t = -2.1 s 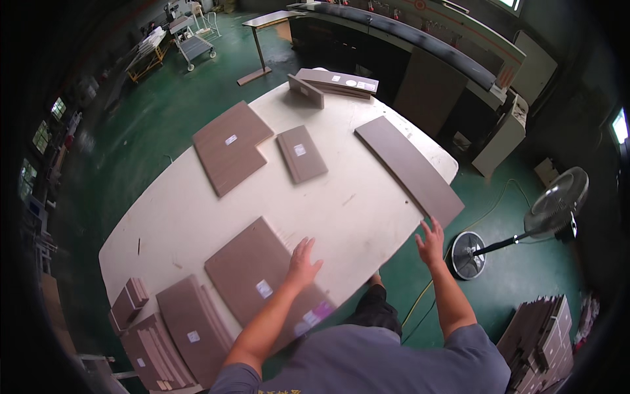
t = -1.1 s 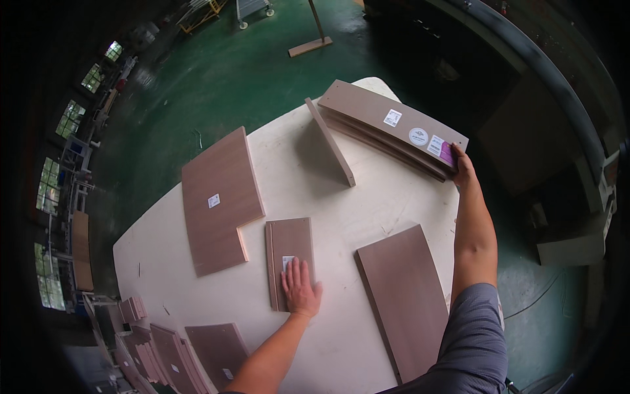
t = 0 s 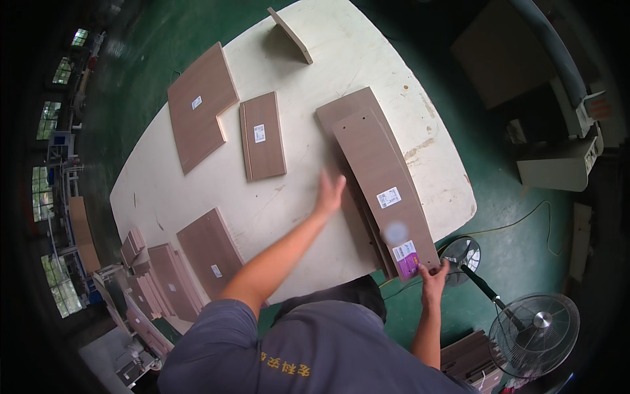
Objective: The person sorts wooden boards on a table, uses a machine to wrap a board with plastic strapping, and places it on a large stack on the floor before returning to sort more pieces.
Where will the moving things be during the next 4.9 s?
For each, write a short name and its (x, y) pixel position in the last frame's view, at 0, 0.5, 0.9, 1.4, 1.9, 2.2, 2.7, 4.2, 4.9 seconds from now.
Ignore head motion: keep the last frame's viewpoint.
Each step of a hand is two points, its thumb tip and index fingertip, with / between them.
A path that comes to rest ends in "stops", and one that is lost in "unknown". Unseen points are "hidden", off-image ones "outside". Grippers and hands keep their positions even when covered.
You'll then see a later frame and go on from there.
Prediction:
stack of long boards with purple sticker: (382, 192) (381, 191) (377, 188) (377, 179) (373, 177) (381, 190) stops
small plain board: (290, 35) (290, 35) (290, 35) (288, 34) (268, 128) (269, 133) (277, 120) stops
large notched board: (201, 105) (201, 105) (201, 105) (201, 105) (201, 105) (201, 105) (196, 109) (232, 229) hidden
large board with purple sticker: (212, 256) (212, 256) (212, 256) (212, 256) (212, 256) (212, 256) (239, 255) (194, 283) (232, 239)
left hand: (342, 176)/(323, 168) (379, 196)/(356, 203) (381, 195)/(359, 200) (300, 40)/(276, 38) (263, 153)/(251, 140) (243, 197)/(220, 190) (236, 303)/(248, 309) (211, 323)/(207, 316) (244, 282)/(228, 271)
right hand: (425, 264)/(439, 253) (406, 217)/(415, 194) (403, 221)/(415, 194) (384, 219)/(397, 195) (347, 193)/(349, 162) (272, 174)/(268, 149) (210, 148)/(206, 132) (259, 295)/(259, 285) (284, 267)/(290, 263)

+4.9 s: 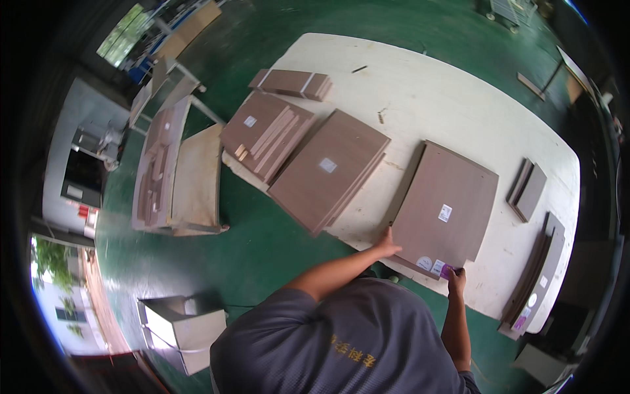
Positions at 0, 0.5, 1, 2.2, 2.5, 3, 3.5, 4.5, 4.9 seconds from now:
large board with purple sticker: (445, 211) (442, 212) (443, 214) (443, 214) (443, 214) (440, 212) (442, 212) (449, 224) (447, 219)
stack of wide rectangular boards: (328, 169) (328, 169) (330, 172) (343, 180) (351, 178) stops
left hand: (399, 247)/(387, 223) (341, 203)/(330, 183) (302, 194)/(291, 177) (320, 184)/(308, 168) (326, 180)/(315, 165) (391, 249)/(387, 226) (397, 251)/(387, 233) (389, 280)/(397, 251) (389, 276)/(397, 247)
right hand: (449, 268)/(452, 270) (430, 258)/(438, 248) (335, 221)/(338, 227) (352, 229)/(368, 217) (358, 225)/(374, 215) (444, 261)/(468, 259) (445, 262)/(465, 256) (497, 201)/(511, 193) (502, 211)/(514, 203)

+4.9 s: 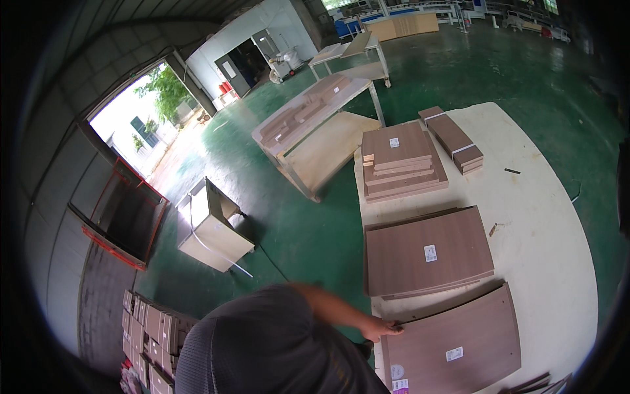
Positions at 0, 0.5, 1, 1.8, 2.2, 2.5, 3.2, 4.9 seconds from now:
large board with purple sticker: (453, 350) (459, 351) (475, 314) stops
bundle of narrow boards: hidden (317, 86) (317, 86) (317, 86) (317, 86) (319, 85) (313, 82) (326, 112)
left hand: (374, 342)/(403, 330) (383, 344)/(411, 333) (357, 288)/(375, 289) (296, 143)/(296, 139) (302, 102)/(297, 96) (309, 101)/(308, 93) (306, 91)/(303, 90) (311, 81)/(319, 86)
right hand: (495, 389)/(510, 393) (483, 385)/(505, 391) (400, 302)/(422, 304) (345, 162)/(347, 164) (354, 151)/(354, 155) (339, 147)/(340, 152) (331, 112)/(334, 114) (320, 115)/(330, 122)

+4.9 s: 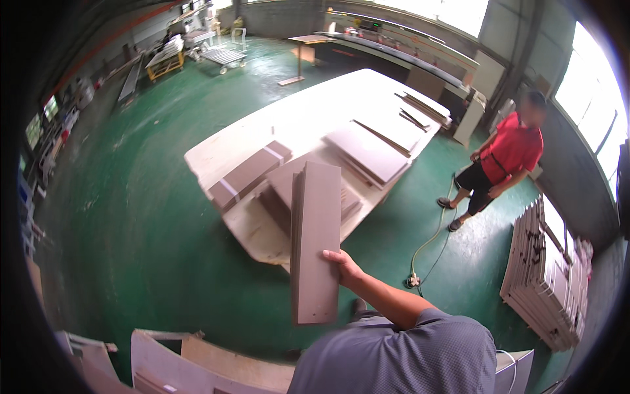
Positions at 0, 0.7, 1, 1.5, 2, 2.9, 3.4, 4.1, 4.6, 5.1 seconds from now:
bundle of narrow boards: (316, 241) (469, 169) (459, 128) (429, 108) (409, 109) (396, 117) (397, 121) (399, 118) (401, 114) (396, 117)
bundle of narrow boards with white label: hidden (397, 147) (401, 119) (388, 125) (385, 118) (381, 126) (382, 122) (385, 120) (383, 128) (382, 128)
left hand: (187, 374)/(186, 364) (393, 163)/(398, 169) (405, 126)/(403, 131) (396, 133)/(381, 137) (397, 125)/(381, 119) (380, 128)/(370, 134) (381, 124)/(369, 126) (395, 120)/(384, 116) (383, 132)/(371, 138) (384, 131)/(372, 136)
right hand: (326, 251)/(317, 249) (475, 180)/(470, 178) (468, 134)/(463, 135) (435, 109)/(430, 113) (413, 109)/(408, 112) (402, 117)/(398, 121) (401, 116)/(399, 124) (404, 114)/(402, 119) (404, 109)/(401, 113) (399, 112)/(395, 115)

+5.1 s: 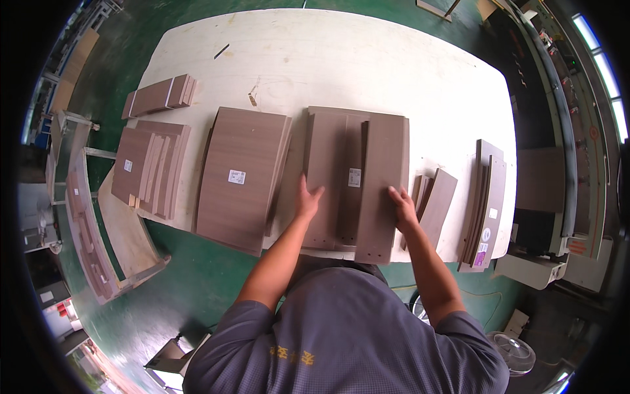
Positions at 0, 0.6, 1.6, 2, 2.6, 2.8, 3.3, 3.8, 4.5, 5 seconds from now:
bundle of narrow boards: (380, 189) (344, 181) (383, 184) (380, 183) (381, 187) (381, 187) (383, 184) stops
bundle of narrow boards with white label: (337, 178) (316, 158) (336, 181) (333, 180) (334, 180) (334, 181) (336, 180) (343, 179) (343, 176) (339, 179)
single narrow board: hidden hidden hidden hidden (457, 219) (457, 218) (457, 218) (457, 218) (459, 217) (414, 200)
left hand: (323, 186)/(303, 173) (333, 194)/(318, 175) (319, 190)/(302, 171) (316, 189)/(297, 171) (314, 180)/(300, 162) (313, 181)/(297, 164) (314, 186)/(299, 169) (321, 183)/(305, 167) (310, 209)/(297, 195) (311, 208)/(297, 195)
right hand: (389, 189)/(392, 182) (351, 191)/(369, 183) (392, 187)/(404, 180) (369, 197)/(396, 174) (447, 230)/(462, 217) (406, 211)/(423, 195) (384, 210)/(400, 193) (390, 206)/(404, 190) (441, 234)/(464, 224) (393, 230)/(414, 212)

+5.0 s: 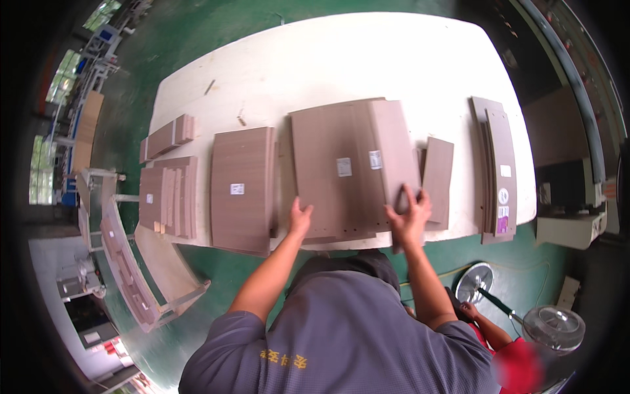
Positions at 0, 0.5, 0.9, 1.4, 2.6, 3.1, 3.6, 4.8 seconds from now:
bundle of narrow boards with white label: (329, 171) (343, 173) hidden hidden hidden hidden hidden hidden
single narrow board: (399, 172) (311, 177) hidden hidden hidden hidden hidden hidden
bundle of narrow drilled boards: hidden hidden hidden (98, 242) (104, 237) (91, 239) (128, 246) (318, 160)
left hand: (312, 205)/(300, 195) (247, 279)/(246, 267) (210, 295)/(213, 288) (132, 262)/(132, 261) (115, 244)/(117, 247) (102, 256)/(103, 258) (135, 246)/(141, 246) (311, 184)/(297, 176)
right hand: (389, 209)/(406, 185) (307, 199)/(323, 180) (332, 218)/(347, 210) (158, 217)/(162, 205) (139, 230)/(145, 225) (141, 249)/(147, 245) (136, 258)/(147, 249) (356, 184)/(361, 166)

